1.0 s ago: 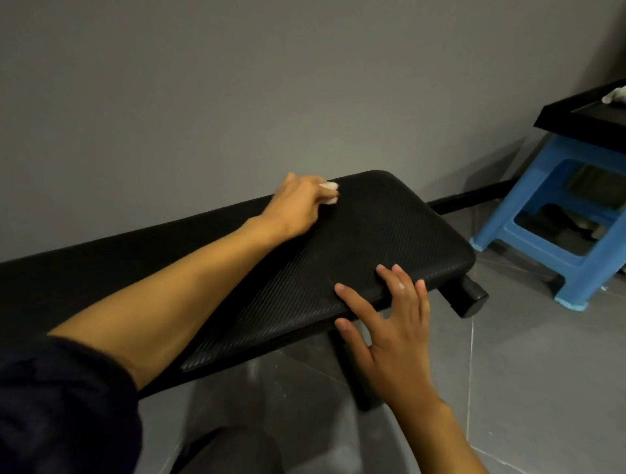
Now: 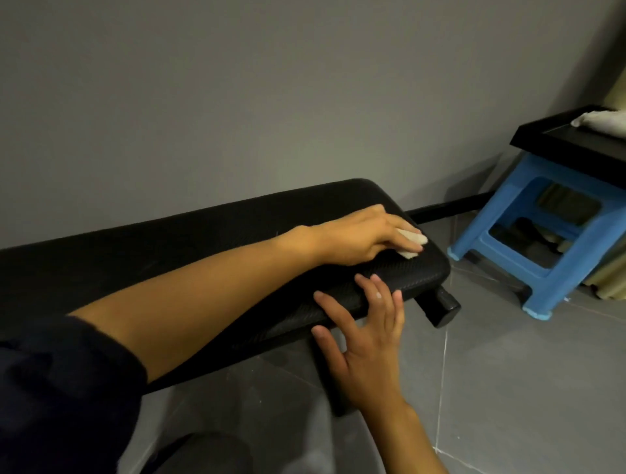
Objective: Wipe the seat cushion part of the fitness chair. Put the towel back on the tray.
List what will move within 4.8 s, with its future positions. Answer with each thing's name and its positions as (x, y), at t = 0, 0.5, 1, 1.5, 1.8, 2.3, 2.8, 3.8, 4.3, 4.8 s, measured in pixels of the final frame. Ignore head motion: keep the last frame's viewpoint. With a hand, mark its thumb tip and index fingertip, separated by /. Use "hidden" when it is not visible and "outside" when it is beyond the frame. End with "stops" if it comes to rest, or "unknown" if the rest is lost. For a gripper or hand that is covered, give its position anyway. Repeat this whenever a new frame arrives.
small grayish-white towel: (412, 242) (366, 230) (350, 250) (339, 259) (292, 238) (275, 273) (158, 263) (298, 175) hidden hidden
left hand: (392, 242)/(417, 241) (342, 233)/(372, 234) (330, 253)/(361, 248) (323, 266)/(352, 257) (280, 249)/(308, 231) (262, 289)/(295, 272) (146, 289)/(180, 266) (281, 162)/(298, 163) unknown
right hand: (322, 316)/(323, 286) (323, 317)/(324, 286) (322, 318)/(325, 287) (324, 319)/(326, 289) (324, 321)/(327, 290) (323, 320)/(328, 290) (260, 313)/(265, 288) (311, 188)/(308, 177) unknown

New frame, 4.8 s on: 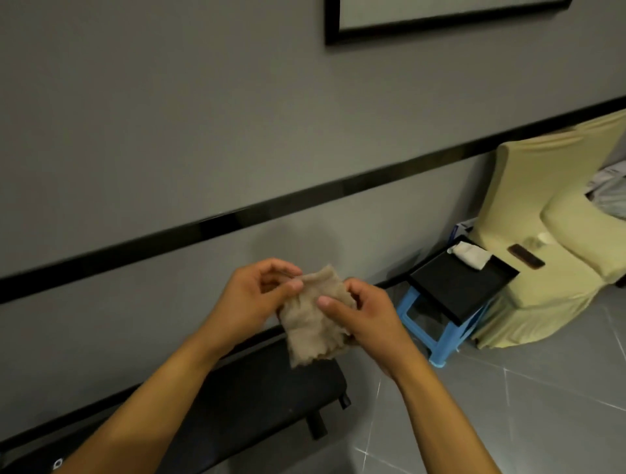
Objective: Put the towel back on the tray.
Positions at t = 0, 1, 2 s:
small grayish-white towel: (315, 318) (428, 215) (451, 275)
left hand: (299, 283)/(302, 274) (412, 211)/(409, 209) (436, 261)/(433, 267)
right hand: (320, 299)/(332, 305) (442, 208)/(439, 207) (455, 272)/(453, 272)

